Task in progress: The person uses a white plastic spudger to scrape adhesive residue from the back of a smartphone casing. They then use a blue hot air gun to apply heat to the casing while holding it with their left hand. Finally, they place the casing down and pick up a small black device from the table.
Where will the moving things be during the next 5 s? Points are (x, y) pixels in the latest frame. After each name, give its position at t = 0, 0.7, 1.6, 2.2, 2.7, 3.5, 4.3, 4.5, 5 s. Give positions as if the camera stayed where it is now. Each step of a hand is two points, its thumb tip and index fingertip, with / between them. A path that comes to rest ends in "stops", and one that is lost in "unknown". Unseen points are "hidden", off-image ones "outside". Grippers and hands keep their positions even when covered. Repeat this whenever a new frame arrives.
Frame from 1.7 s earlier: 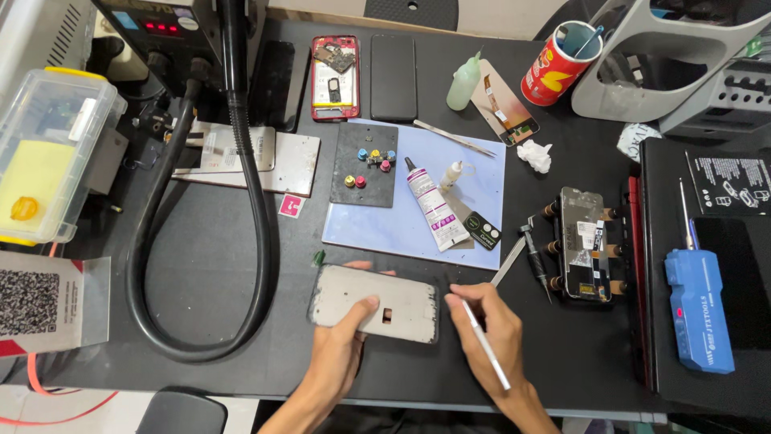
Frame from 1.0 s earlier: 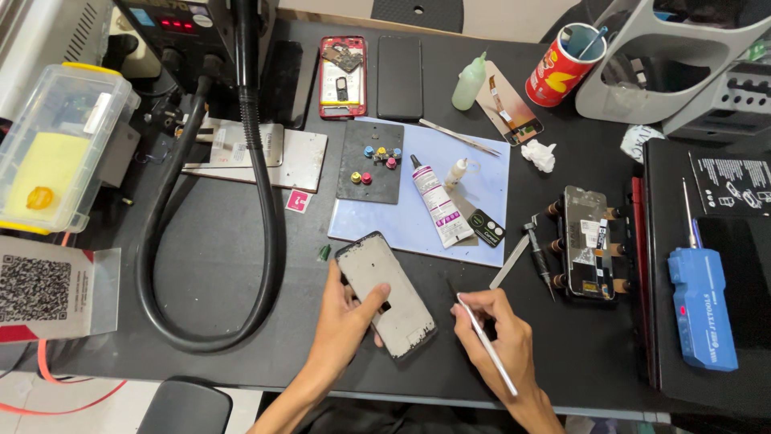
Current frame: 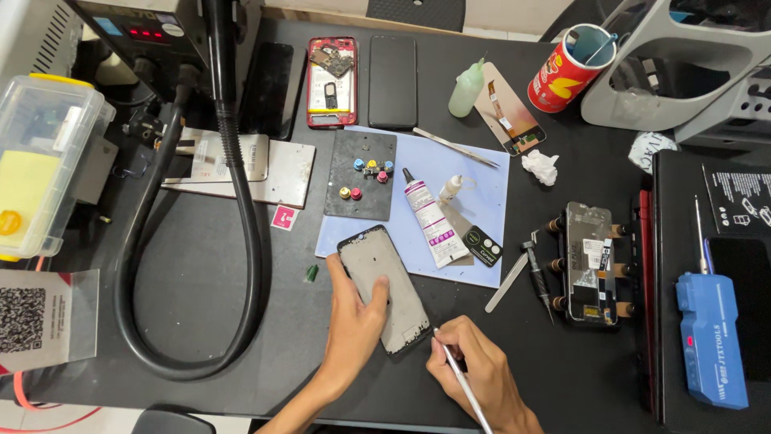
grey smartphone casing: (384, 289) (385, 289) (435, 290) (431, 308) (388, 290) (383, 292) (394, 293) (400, 298) (400, 297)
white pen-like scraper: (461, 380) (462, 374) (716, 335) (738, 415) (588, 414) (564, 410) stops
blue electric tool with metal rod: (712, 339) (712, 339) (705, 313) (651, 371) (545, 379) (524, 382) (525, 382) (531, 378) (528, 377)
left hand: (384, 278)/(345, 238) (384, 278)/(339, 233) (436, 275)/(423, 240) (441, 305)/(440, 243) (396, 300)/(381, 225) (389, 302)/(363, 227) (394, 306)/(381, 233) (401, 306)/(391, 236) (400, 309)/(394, 238)
right hand: (433, 348)/(444, 339) (433, 342)/(442, 332) (672, 299)/(737, 289) (687, 346)/(630, 290) (526, 400)/(532, 340) (500, 403)/(510, 344) (506, 406)/(518, 347) (506, 399)/(520, 339) (500, 398)/(515, 334)

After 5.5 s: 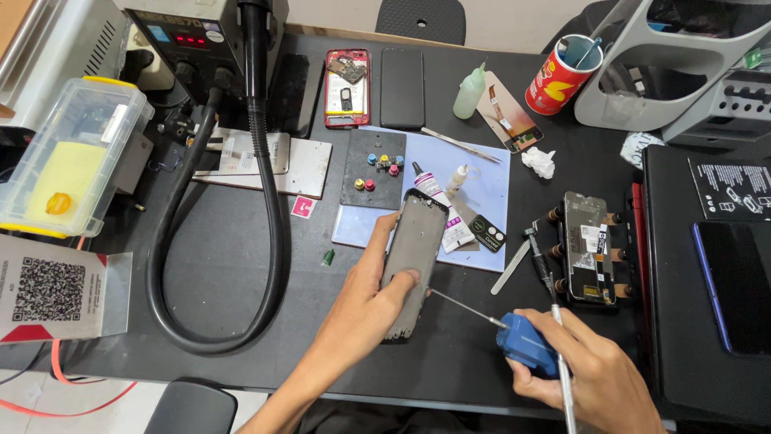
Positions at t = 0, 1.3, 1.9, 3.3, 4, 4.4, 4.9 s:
grey smartphone casing: (412, 265) (408, 263) (414, 271) (413, 273) (422, 286) (431, 307) (434, 297)
white pen-like scraper: (564, 369) (561, 371) (569, 365) (569, 363) (592, 343) (609, 336) (609, 337)
blue electric tool with metal rod: (530, 345) (527, 350) (535, 339) (534, 337) (558, 316) (574, 307) (575, 308)
left hand: (412, 274)/(406, 216) (408, 270)/(404, 210) (415, 279)/(414, 220) (415, 281)/(417, 221) (421, 297)/(433, 233) (421, 314)/(448, 242) (429, 329)/(434, 253)
right hand: (505, 367)/(517, 309) (502, 372)/(514, 313) (513, 356)/(528, 301) (512, 356)/(525, 300) (534, 327)/(555, 284) (552, 314)/(572, 279) (551, 314)/(574, 279)

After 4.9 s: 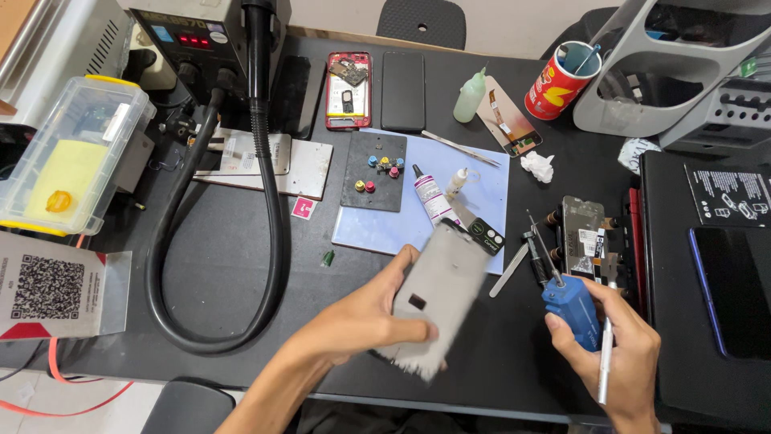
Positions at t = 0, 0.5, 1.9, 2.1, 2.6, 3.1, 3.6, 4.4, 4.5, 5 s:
grey smartphone casing: (434, 299) (422, 264) (389, 287) (389, 286) (376, 276) (374, 275) (370, 270) (364, 260) stops
white pen-like scraper: (607, 340) (604, 341) (542, 369) (542, 373) (532, 379) (531, 380) (532, 380) (535, 383) stops
blue electric tool with metal rod: (573, 311) (569, 311) (509, 346) (509, 351) (500, 361) stops
left hand: (428, 330)/(434, 255) (405, 258)/(409, 249) (370, 226)/(409, 246) (370, 226)/(410, 247) (355, 216)/(401, 248) (351, 215)/(400, 251) (342, 211)/(394, 238) (330, 201)/(389, 220) (327, 200)/(388, 218) (323, 200)/(386, 216)
right hand: (550, 317)/(573, 282) (547, 319)/(569, 281) (487, 365)/(499, 308) (486, 370)/(498, 312) (477, 383)/(486, 324) (477, 388)/(486, 328) stops

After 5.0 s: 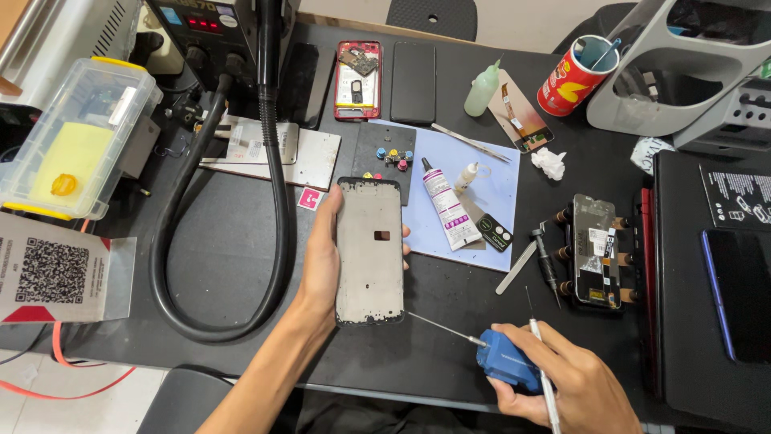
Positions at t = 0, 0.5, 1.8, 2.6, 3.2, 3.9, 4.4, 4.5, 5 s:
grey smartphone casing: (369, 251) (368, 249) (393, 253) (393, 252) (397, 253) (383, 248) (388, 257) stops
white pen-like scraper: (546, 377) (545, 378) (538, 371) (534, 374) (530, 374) (539, 370) (547, 368) stops
left hand: (333, 188)/(396, 207) (329, 188)/(394, 204) (345, 191)/(423, 198) (349, 193)/(424, 202) (366, 200)/(423, 211) (333, 188)/(409, 198) (342, 188)/(417, 200) stops
right hand: (489, 383)/(496, 322) (488, 383)/(495, 322) (486, 385)/(488, 332) (485, 388)/(489, 337) (485, 388)/(487, 336) (489, 380)/(491, 325) (495, 373)/(498, 318) stops

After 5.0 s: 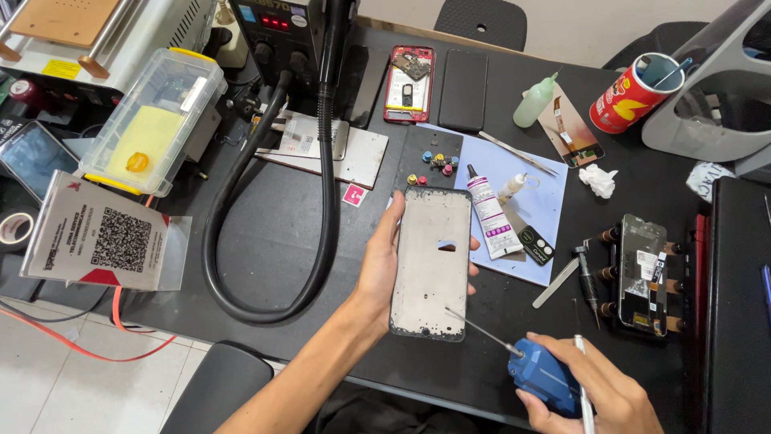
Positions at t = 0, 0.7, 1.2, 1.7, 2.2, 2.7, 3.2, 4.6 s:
grey smartphone casing: (431, 263) (452, 233) (465, 249) (407, 218) (454, 253) (433, 241) (389, 226) (374, 235)
white pen-like scraper: (585, 394) (618, 395) (614, 394) (590, 395) (557, 404) (535, 410) (530, 396) (517, 406)
blue electric tool with metal rod: (545, 376) (577, 367) (575, 367) (550, 372) (521, 384) (502, 392) (491, 403) (483, 395)
left hand: (394, 194)/(466, 214) (466, 266)/(462, 216) (457, 254)/(450, 239) (403, 200)/(425, 194) (430, 212)/(489, 245) (392, 206)/(466, 221) (341, 228)/(416, 188) (320, 210)/(395, 189)
right hand: (527, 392)/(537, 337) (548, 376)/(569, 326) (544, 377)/(566, 325) (525, 386)/(541, 333) (508, 407)/(511, 351) (484, 407)/(494, 350) (469, 408)/(490, 368) (459, 397)/(478, 348)

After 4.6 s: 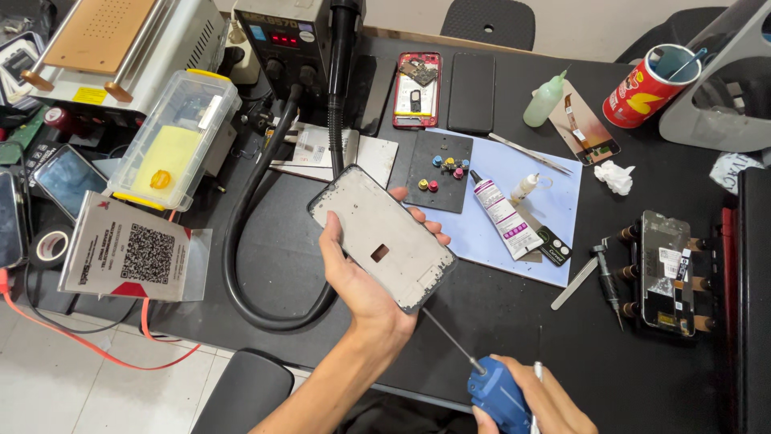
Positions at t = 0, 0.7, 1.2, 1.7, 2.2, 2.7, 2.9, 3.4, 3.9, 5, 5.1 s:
grey smartphone casing: (382, 239) (381, 239) (369, 232) (367, 233) (383, 239) (417, 241) (426, 246) (458, 266) (461, 272) (513, 278) (498, 242)
white pen-like scraper: (536, 407) (532, 409) (532, 409) (524, 412) (525, 410) (613, 364) (626, 359) (635, 353) (707, 339) (599, 301) (599, 301)
blue electric tool with metal rod: (500, 397) (496, 396) (496, 398) (488, 403) (488, 395) (587, 337) (603, 337) (609, 334) (615, 364) hidden hidden
left hand: (328, 216)/(401, 192) (328, 217)/(400, 193) (318, 231)/(403, 189) (323, 241)/(402, 193) (348, 233)/(412, 200) (424, 226)/(444, 211) (438, 230)/(456, 215) (474, 253)/(491, 239) (481, 262)/(496, 246) (509, 269)/(514, 256) (473, 236)/(493, 225)
right hand: (476, 399)/(494, 350) (476, 403)/(492, 354) (470, 405)/(488, 358) (461, 411)/(479, 365) (472, 404)/(482, 355) (557, 332)/(591, 309) (570, 329)/(616, 327) (575, 323)/(617, 316) (699, 329)/(700, 318) (491, 324)/(543, 250) (479, 288)/(528, 210)

